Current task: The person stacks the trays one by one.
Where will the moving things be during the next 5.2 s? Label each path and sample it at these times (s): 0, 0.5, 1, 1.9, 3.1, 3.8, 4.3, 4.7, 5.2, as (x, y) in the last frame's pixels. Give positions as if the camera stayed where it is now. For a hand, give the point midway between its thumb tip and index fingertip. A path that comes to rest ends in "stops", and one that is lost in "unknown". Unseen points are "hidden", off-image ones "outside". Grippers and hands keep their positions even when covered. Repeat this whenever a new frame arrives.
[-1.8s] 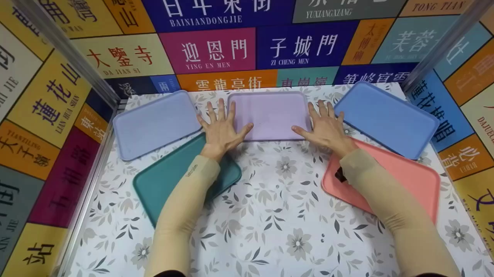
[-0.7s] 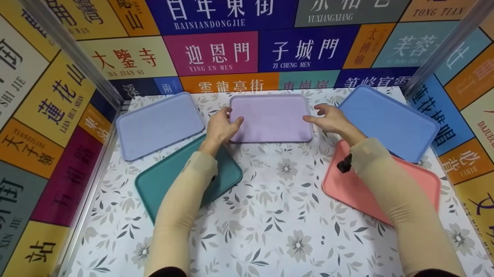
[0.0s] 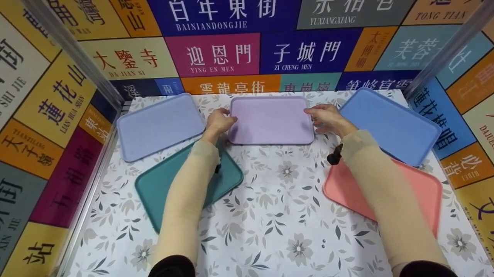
lilac tray: (271, 120) (271, 120) (271, 118) (273, 117) (271, 108) (274, 109) (276, 109) (277, 115) (269, 121)
right hand: (311, 109) (310, 110) (313, 116) (319, 113) (309, 118) (296, 121) (300, 119) (306, 122) (306, 121)

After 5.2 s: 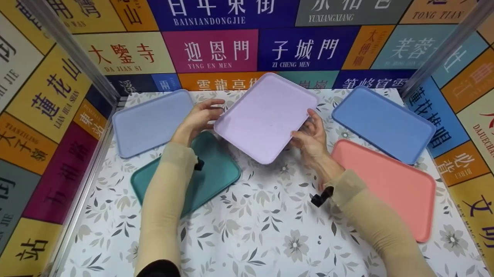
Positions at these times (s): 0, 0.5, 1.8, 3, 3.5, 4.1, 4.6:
lilac tray: (266, 118) (261, 126) (274, 120) stops
left hand: (230, 103) (235, 103) (249, 110) (247, 117) (242, 119) (214, 131) (179, 150)
right hand: (304, 119) (303, 118) (305, 110) (305, 113) (304, 114) (272, 124) (241, 140)

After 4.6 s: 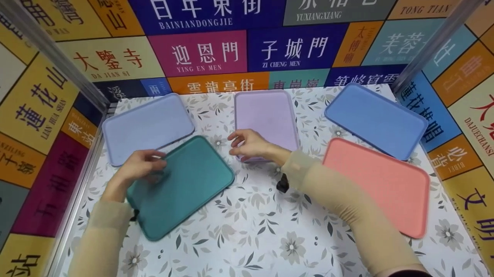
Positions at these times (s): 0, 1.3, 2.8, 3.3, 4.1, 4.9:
teal green tray: (179, 185) (178, 185) (181, 149) (180, 126) (193, 119) (199, 125)
left hand: (171, 156) (133, 187) (139, 152) (141, 140) (159, 137) (163, 130)
right hand: (234, 143) (220, 155) (236, 123) (234, 115) (225, 123) (235, 125)

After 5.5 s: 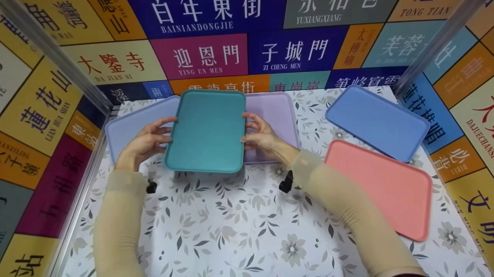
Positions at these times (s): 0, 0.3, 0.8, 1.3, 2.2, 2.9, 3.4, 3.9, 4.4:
teal green tray: (208, 130) (215, 126) (235, 123) (258, 123) (267, 126) stops
left hand: (181, 125) (187, 124) (207, 121) (231, 120) (241, 126) (241, 127) (247, 124) (271, 124) (299, 127)
right hand: (246, 124) (254, 120) (273, 116) (293, 115) (300, 121) (299, 124) (307, 128) (336, 135) (372, 148)

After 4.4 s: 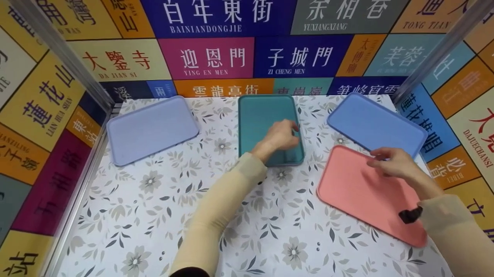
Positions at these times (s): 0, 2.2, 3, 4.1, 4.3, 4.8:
coral pink tray: (375, 193) (375, 186) (367, 163) (340, 122) (336, 115) (331, 112)
left hand: (302, 131) (332, 155) (324, 135) (299, 118) (297, 116) (294, 116)

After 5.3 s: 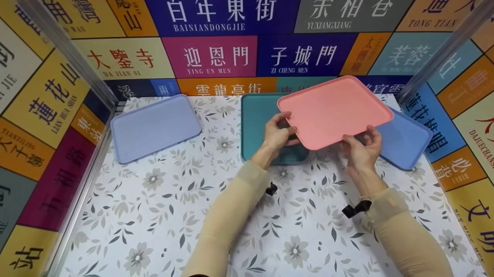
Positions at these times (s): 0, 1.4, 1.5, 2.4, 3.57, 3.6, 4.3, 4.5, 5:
coral pink tray: (334, 112) (301, 135) (300, 133) (279, 124) (272, 126) stops
left hand: (298, 118) (276, 116) (275, 115) (254, 115) (248, 118) (247, 118) (242, 122) (236, 122) (206, 123)
right hand: (357, 128) (339, 130) (338, 128) (313, 115) (305, 120) (304, 120) (302, 112) (293, 112) (259, 112)

